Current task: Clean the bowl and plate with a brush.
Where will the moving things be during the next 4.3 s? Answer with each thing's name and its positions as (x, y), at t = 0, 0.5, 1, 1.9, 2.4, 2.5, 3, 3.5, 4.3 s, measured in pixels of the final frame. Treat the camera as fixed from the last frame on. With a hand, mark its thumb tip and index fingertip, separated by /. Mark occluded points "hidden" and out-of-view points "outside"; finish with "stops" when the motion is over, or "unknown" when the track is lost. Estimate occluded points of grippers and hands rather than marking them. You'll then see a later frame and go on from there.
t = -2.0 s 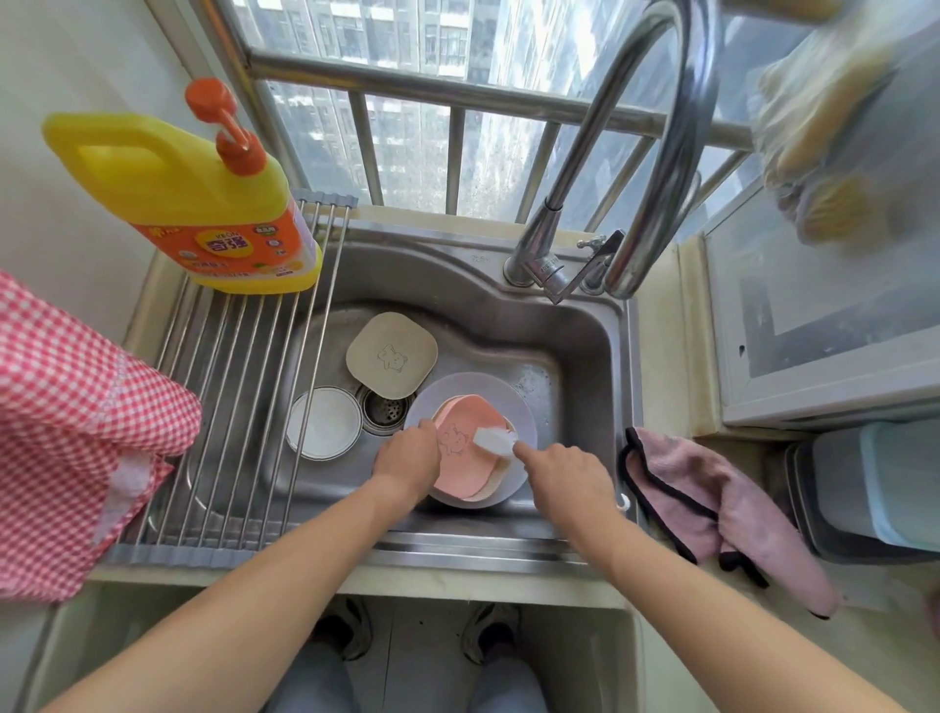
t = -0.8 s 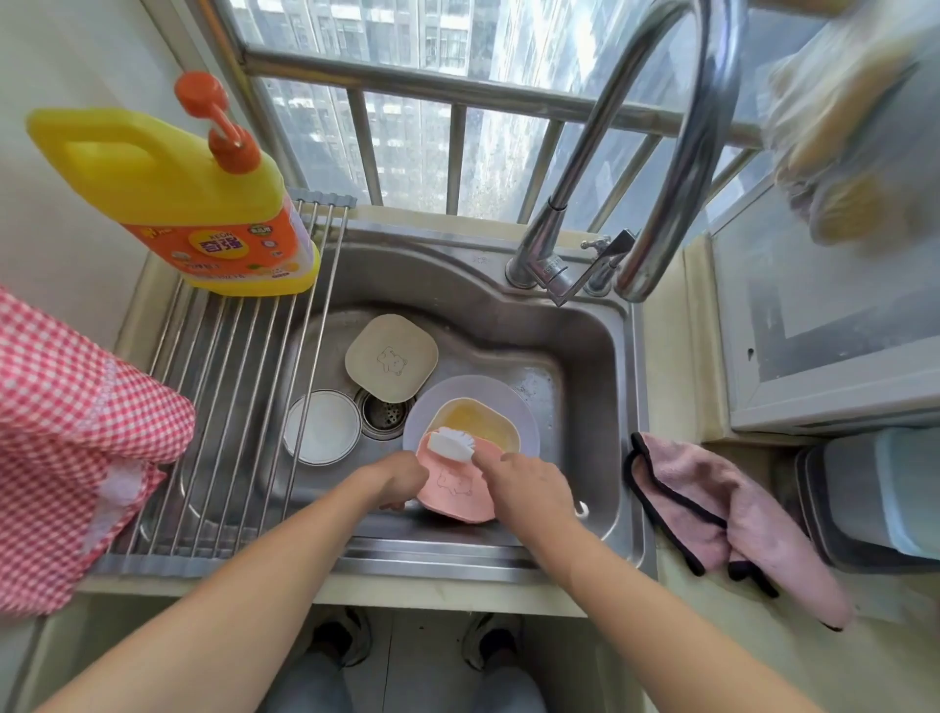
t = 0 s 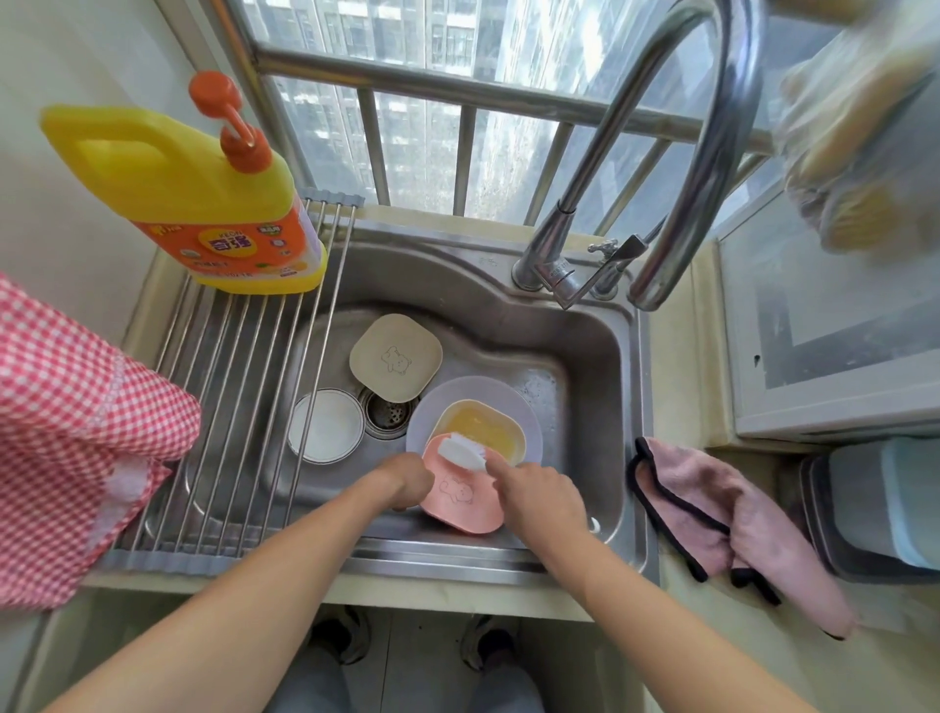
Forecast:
white dish brush: (474, 457) (471, 456) (496, 462) (502, 465) (500, 486) (508, 472) (506, 457) (506, 452) (490, 489)
pink square dish: (463, 485) (460, 486) (462, 483) (467, 443) (461, 445) (469, 449) (468, 456) (470, 452) (472, 441)
left hand: (412, 478)/(410, 493) (415, 475)/(412, 495) (410, 475)/(407, 487) (416, 441)/(425, 438) (410, 460)/(415, 451) (415, 462)/(420, 453) (449, 408)/(459, 401) (428, 457)/(422, 428) (423, 432)/(434, 432)
right hand: (506, 480)/(490, 455) (510, 483)/(491, 459) (534, 488)/(513, 465) (538, 484)/(520, 472) (524, 491)/(514, 492) (550, 483)/(531, 475) (549, 491)/(522, 458) (537, 487)/(520, 456) (512, 498)/(506, 494)

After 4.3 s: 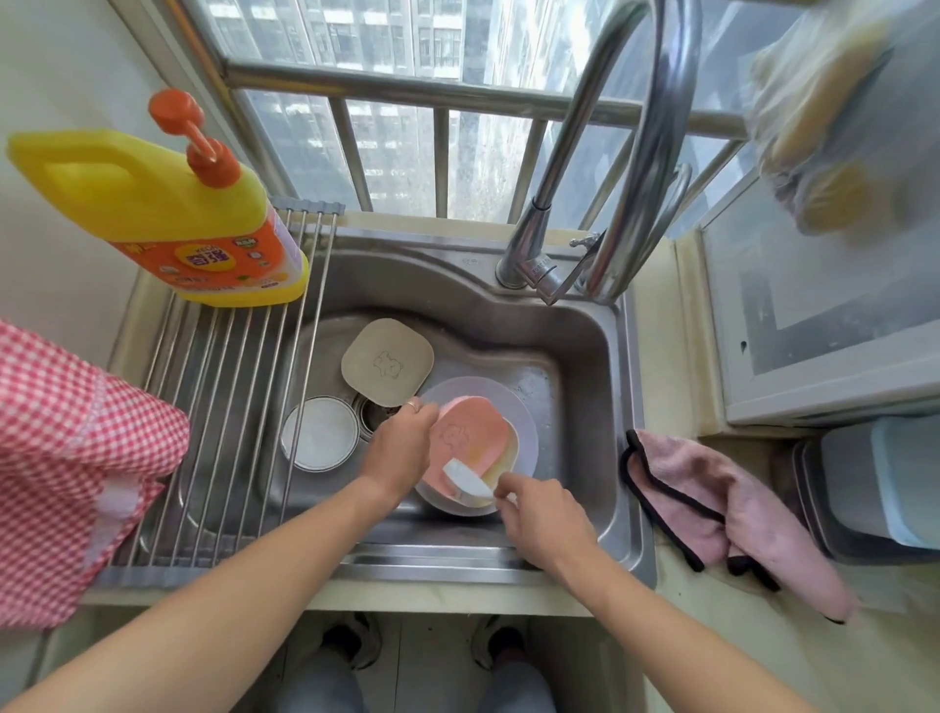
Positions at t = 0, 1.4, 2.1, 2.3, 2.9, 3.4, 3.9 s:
white dish brush: (483, 490) (492, 473) (486, 486) (512, 457) (508, 459) (488, 484) (492, 469)
left hand: (415, 435)/(425, 435) (412, 444)/(440, 412) (409, 457)/(434, 426) (413, 455)/(434, 428) (410, 458)/(430, 430) (414, 456)/(433, 429) (423, 446)/(441, 420)
right hand: (505, 497)/(500, 493) (526, 495)/(512, 484) (515, 498)/(508, 493) (532, 466)/(531, 464) (527, 471)/(529, 467) (514, 494)/(512, 487) (510, 482)/(514, 473)

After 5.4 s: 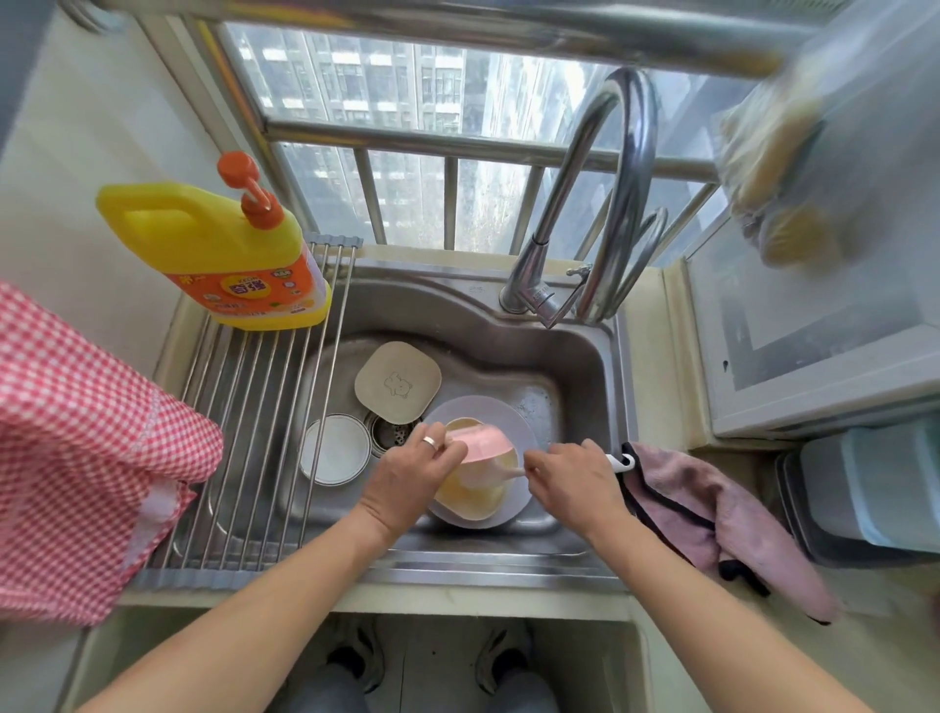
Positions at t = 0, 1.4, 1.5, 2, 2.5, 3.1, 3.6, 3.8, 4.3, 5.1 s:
white dish brush: (508, 472) (505, 455) (504, 450) (510, 457) (513, 461) (514, 451) (489, 490) (499, 463) (480, 483) (511, 480)
pink square dish: (474, 442) (400, 376) stops
pale yellow square dish: (473, 485) (470, 469) (470, 470) (470, 464) (465, 488) (470, 467) stops
left hand: (425, 442)/(444, 450) (421, 459)/(429, 450) (414, 461)/(425, 453) (423, 462)/(424, 457) (425, 459)/(431, 467) (421, 465)/(437, 449) (410, 482)/(425, 469) (414, 481)/(428, 469) stops
right hand: (544, 490)/(550, 486) (523, 454)/(530, 457) (523, 455)/(532, 458) (528, 464)/(539, 467) (532, 464)/(541, 468) (534, 458)/(537, 453) (510, 492)/(510, 490) (518, 471)/(522, 470) (504, 490)/(506, 489) (537, 489)/(534, 489)

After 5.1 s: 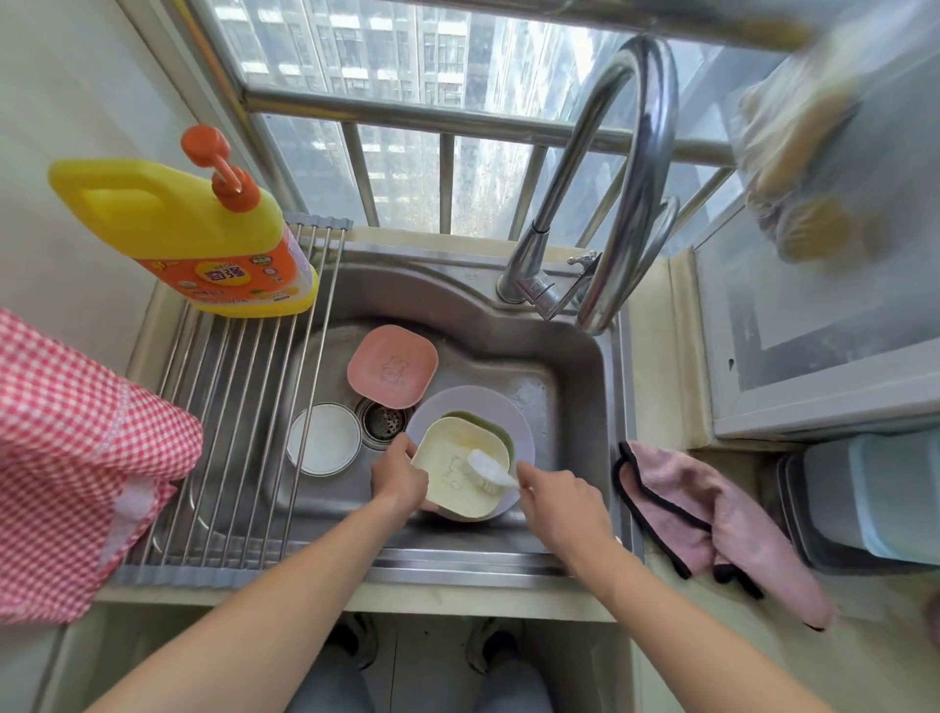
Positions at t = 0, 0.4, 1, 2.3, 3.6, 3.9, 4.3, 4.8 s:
white dish brush: (504, 478) (503, 472) (483, 504) (469, 503) (468, 493) (497, 458) (496, 479) (498, 466)
right hand: (530, 488)/(528, 488) (535, 492)/(519, 481) (513, 508)/(511, 507) (493, 508)/(494, 507) (490, 500)/(491, 499) (536, 466)/(515, 462) (529, 478)/(520, 479) (537, 493)/(511, 481)

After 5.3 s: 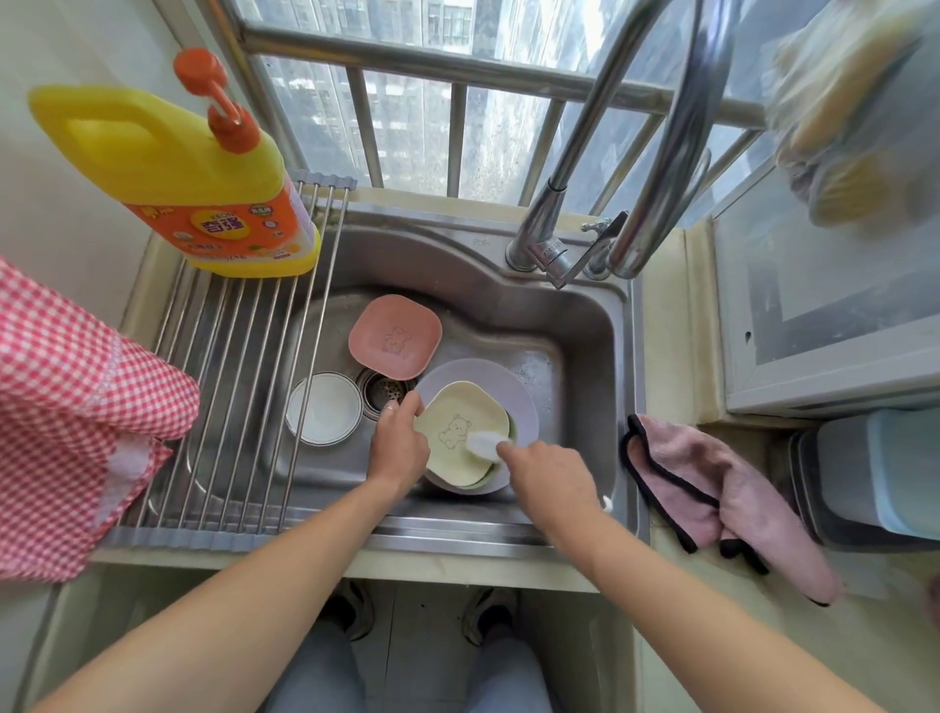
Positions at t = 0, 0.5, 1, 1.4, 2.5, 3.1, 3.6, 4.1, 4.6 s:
white dish brush: (493, 447) (481, 425) (486, 429) (492, 438) (480, 441) (484, 445) (491, 453) (481, 444) (470, 432)
pale yellow square dish: (461, 434) (465, 446) (460, 448) (461, 451) (446, 445) (452, 448) stops
left hand: (403, 440)/(419, 423) (410, 448)/(423, 438) (407, 441)/(424, 433) (406, 440)/(426, 431) (418, 460)/(403, 441) (405, 441)/(415, 422) (400, 440)/(419, 431) stops
right hand: (531, 468)/(511, 461) (516, 456)/(500, 435) (530, 456)/(504, 434) (535, 459)/(508, 436) (514, 463)/(495, 441) (529, 461)/(501, 440) (535, 466)/(514, 457) (526, 466)/(495, 444) (516, 461)/(485, 432)

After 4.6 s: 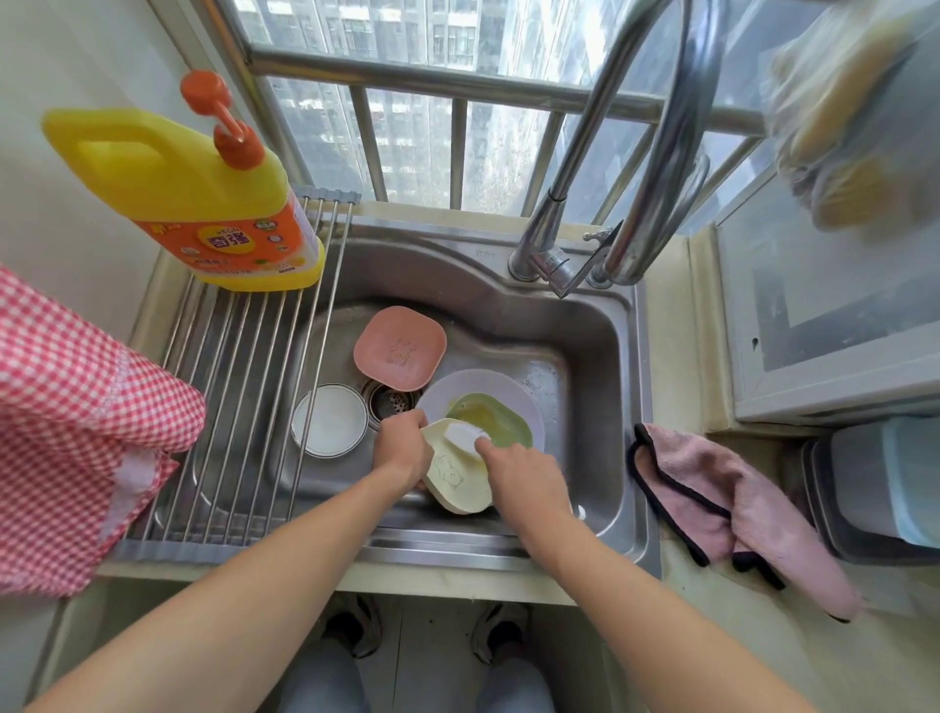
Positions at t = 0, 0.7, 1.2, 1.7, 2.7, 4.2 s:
white dish brush: (474, 442) (464, 440) (488, 446) (486, 453) (511, 445) (491, 403)
left hand: (406, 449)/(426, 444) (403, 441)/(422, 442) (409, 450)/(414, 440) (407, 459)/(421, 462) (438, 469)/(443, 478) (413, 444)/(421, 446)
right hand: (521, 472)/(490, 442) (512, 497)/(487, 464) (534, 461)/(506, 446) (530, 474)/(501, 450) (541, 454)/(537, 451) (515, 406)/(518, 415)

